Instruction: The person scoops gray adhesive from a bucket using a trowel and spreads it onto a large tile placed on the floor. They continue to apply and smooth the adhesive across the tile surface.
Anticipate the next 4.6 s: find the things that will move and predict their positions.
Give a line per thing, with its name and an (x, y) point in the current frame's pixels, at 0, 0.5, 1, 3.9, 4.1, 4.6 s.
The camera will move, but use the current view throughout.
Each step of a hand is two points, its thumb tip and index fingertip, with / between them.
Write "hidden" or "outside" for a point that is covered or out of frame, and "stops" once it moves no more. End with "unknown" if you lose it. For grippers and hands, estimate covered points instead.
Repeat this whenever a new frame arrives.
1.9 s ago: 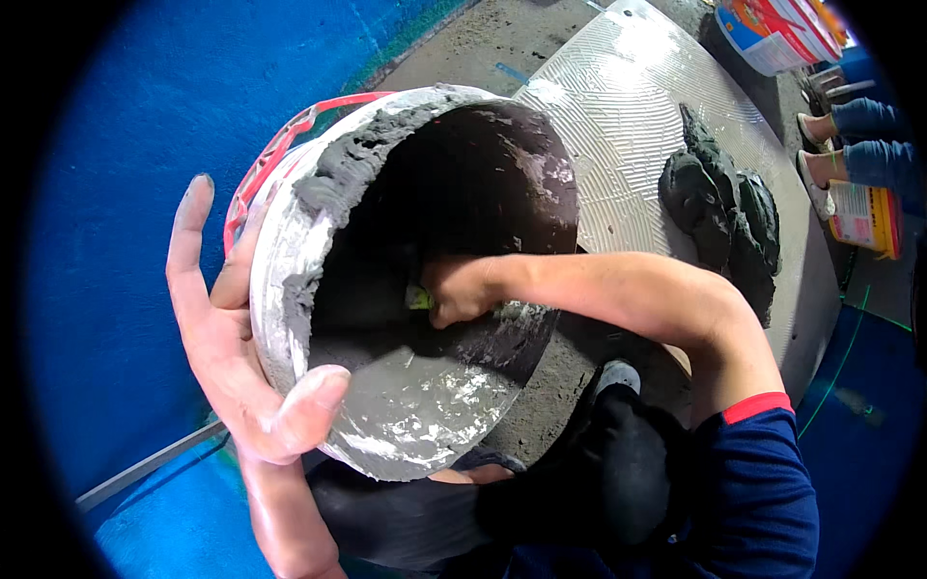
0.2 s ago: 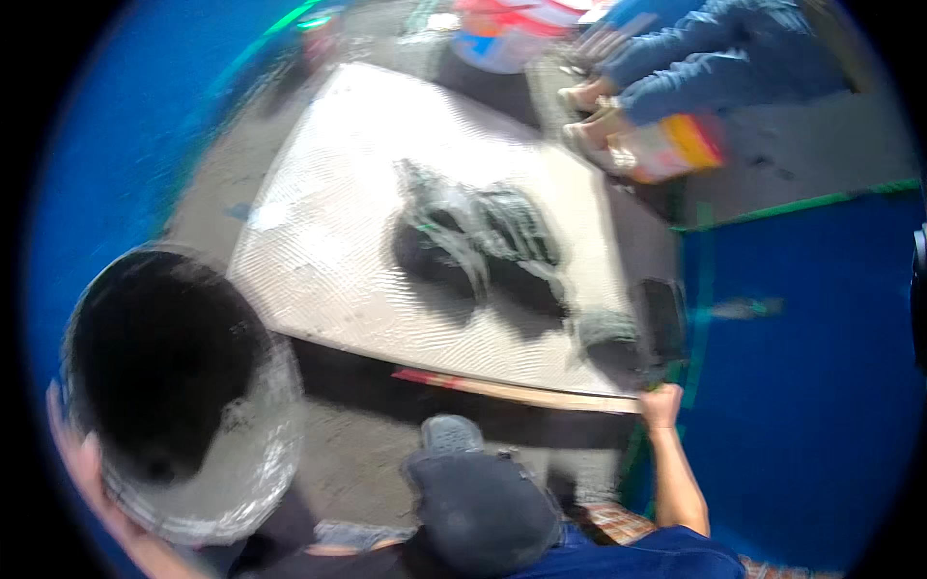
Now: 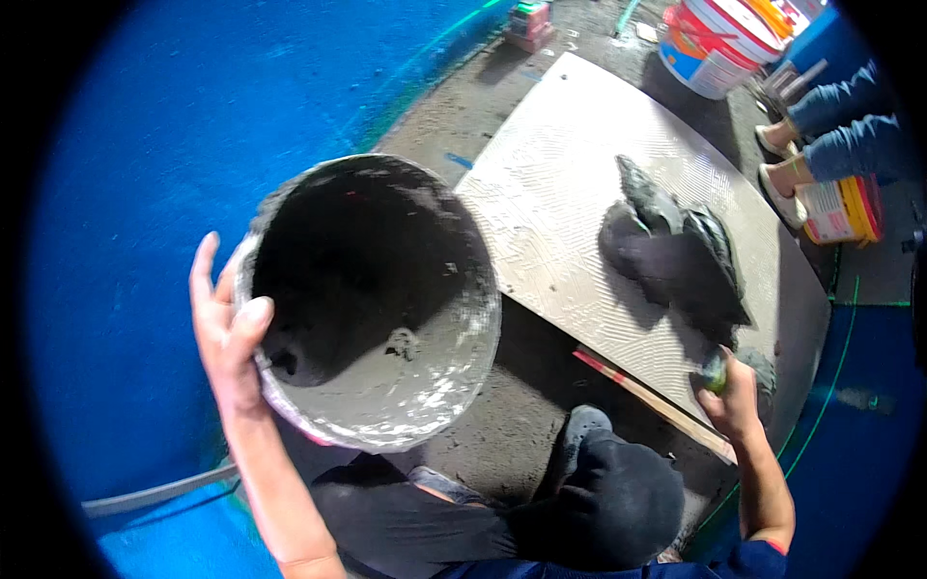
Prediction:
white adhesive bucket with red handle: (369, 300) (363, 334) (367, 319) (364, 325) (363, 337) (373, 330)
trowel with yellow-green handle: (702, 307) (542, 328) (405, 339) (440, 295) (375, 314) hidden
left hand: (265, 304)/(219, 237) (340, 369)/(250, 269) (346, 369)/(248, 282) (270, 335)/(219, 255) (277, 346)/(225, 254) (329, 315)/(277, 215)
right hand: (699, 376)/(709, 364) (409, 304)/(401, 295) (432, 343)/(419, 341) (502, 385)/(507, 363) (373, 330)/(379, 340) (372, 312)/(373, 308)

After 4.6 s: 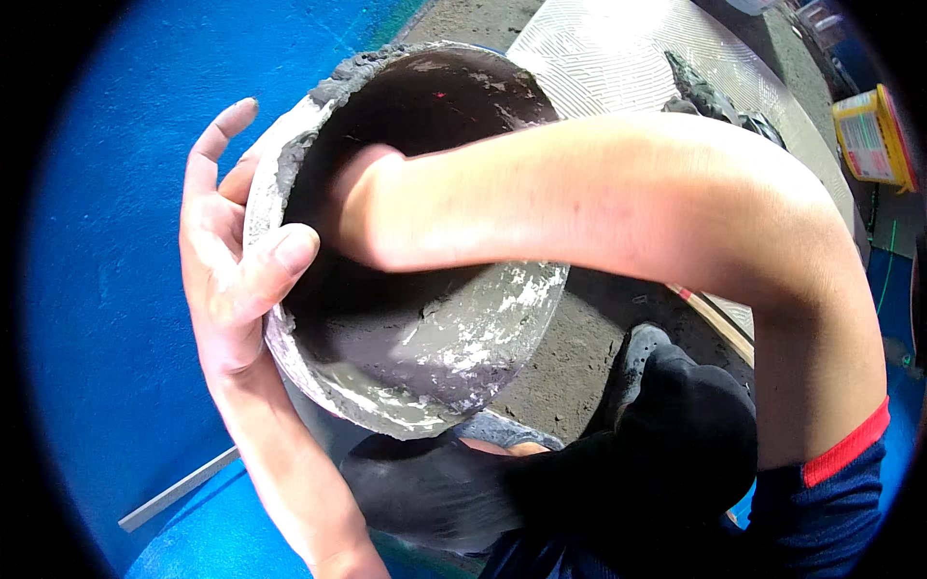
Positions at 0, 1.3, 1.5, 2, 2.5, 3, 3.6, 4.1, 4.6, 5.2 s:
white adhesive bucket with red handle: (406, 246) (411, 261) (408, 267) (450, 251) (426, 247) (436, 261) (462, 239) (479, 227) (428, 234) (401, 251)
trowel with yellow-green handle: hidden (499, 258) (500, 232) (503, 163) (452, 241) (415, 303) (612, 263) (851, 224) (721, 186) (478, 178)
left hand: (328, 225)/(259, 111) (347, 254)/(264, 120) (370, 277)/(263, 124) (463, 258)/(313, 110) (415, 315)/(258, 174) (397, 337)/(234, 199) (349, 255)/(293, 164) (353, 230)/(277, 148) (327, 244)/(226, 152) (353, 318)/(272, 196)
right hand: (405, 228)/(406, 223) (459, 268)/(451, 264) (397, 228)/(384, 202) (387, 203)/(365, 177) (438, 232)/(431, 221) (446, 325)/(454, 308) (672, 341)/(665, 310) (854, 268)/(860, 268) (742, 293)/(759, 264) (440, 221)/(429, 208)

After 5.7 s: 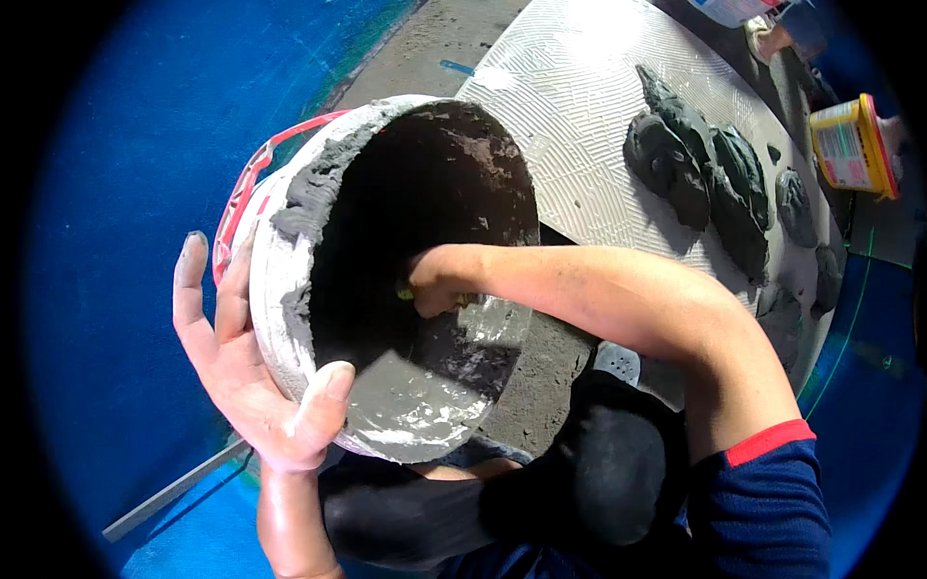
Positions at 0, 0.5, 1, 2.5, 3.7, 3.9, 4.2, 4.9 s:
white adhesive bucket with red handle: (388, 278) (400, 272) (351, 282) (315, 303) (372, 311) (404, 299) (399, 296) (396, 295)
trowel with yellow-green handle: (401, 289) (411, 332) (790, 187) (338, 289) (296, 285) (342, 361) (384, 328) (382, 315)
left hand: (350, 367)/(188, 246) (305, 367)/(195, 247) (188, 349)/(159, 246) (166, 376)/(162, 264) (259, 372)/(224, 218) (332, 334)/(274, 180) (292, 347)/(247, 200) (308, 340)/(257, 189)
right hand: (441, 313)/(437, 310) (488, 371)/(475, 346) (780, 261)/(793, 250) (388, 327)/(390, 329) (354, 321)/(363, 323) (375, 365)/(366, 333) (455, 341)/(438, 315) (445, 341)/(440, 332)

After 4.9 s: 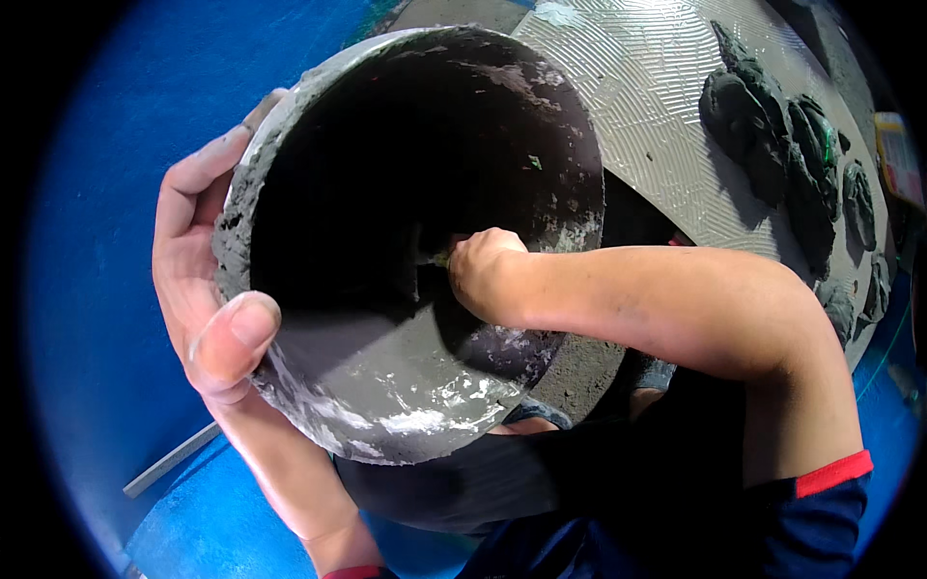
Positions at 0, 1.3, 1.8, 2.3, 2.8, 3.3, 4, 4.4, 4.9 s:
white adhesive bucket with red handle: (410, 243) (416, 257) (382, 299) (414, 274) (415, 258) (430, 260) (420, 264) (374, 257) (304, 304)
trowel with yellow-green handle: (420, 261) (456, 226) (497, 148) (460, 207) (428, 264) (401, 314) (373, 316) (669, 225) (879, 232)
left hand: (268, 306)/(253, 120) (298, 303)/(278, 107) (290, 335)/(257, 126) (357, 383)/(241, 200) (328, 401)/(209, 263) (324, 402)/(228, 252) (276, 382)/(200, 228) (181, 344)/(165, 211) (208, 332)/(184, 182)
right hand: (487, 294)/(482, 283) (459, 262)/(456, 259) (451, 180)/(439, 167) (488, 276)/(479, 262) (474, 307)/(462, 295) (450, 340)/(447, 334) (431, 353)/(428, 334) (755, 382)/(748, 328) (847, 289)/(854, 283)

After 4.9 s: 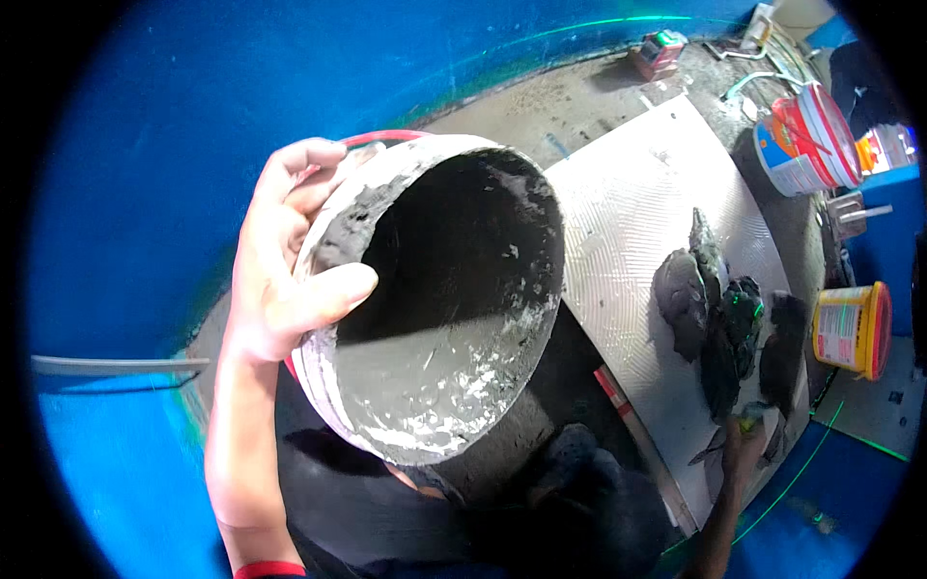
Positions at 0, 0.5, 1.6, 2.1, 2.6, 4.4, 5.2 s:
white adhesive bucket with red handle: (427, 297) (444, 298) (476, 298) (350, 269) (320, 236) hidden hidden
trowel with yellow-green handle: (775, 373) (498, 293) (369, 338) (588, 345) (724, 368) (712, 370) (736, 419)
left hand: (373, 277)/(341, 149) (391, 254)/(355, 121) (401, 339)/(319, 167) (192, 270)/(206, 188) (165, 219)/(191, 190) (578, 122)/(590, 126) (614, 195)/(606, 192)
right hand: (736, 414)/(745, 411) (546, 369)/(552, 340) (364, 342)/(379, 359) (642, 433)/(627, 434) (692, 405)/(702, 402) (683, 409)/(685, 408) (696, 436)/(694, 439)

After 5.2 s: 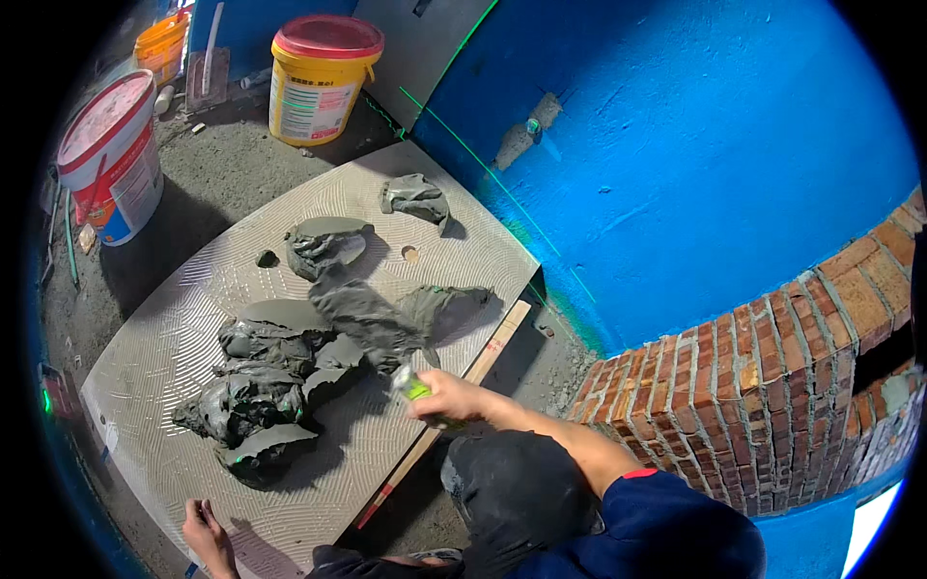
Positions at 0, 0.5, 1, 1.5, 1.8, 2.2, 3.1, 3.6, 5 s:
trowel with yellow-green handle: (387, 340) (542, 265) (517, 288) (521, 302) (524, 313) (565, 342) (532, 305) (561, 300) (536, 290)
left hand: (200, 503)/(200, 510) (233, 534)/(209, 534) (232, 549)/(205, 550) (235, 551)/(209, 552) (234, 548)/(208, 549) (238, 542)/(213, 542) (232, 549)/(207, 545) (226, 548)/(205, 544) (231, 540)/(207, 536)
right hand: (408, 411)/(412, 404) (548, 324)/(547, 322) (531, 321)/(532, 313) (529, 331)/(533, 324) (535, 345)/(532, 341) (555, 377)/(565, 372) (543, 336)/(548, 338) (570, 322)/(572, 327) (550, 296)/(557, 304)

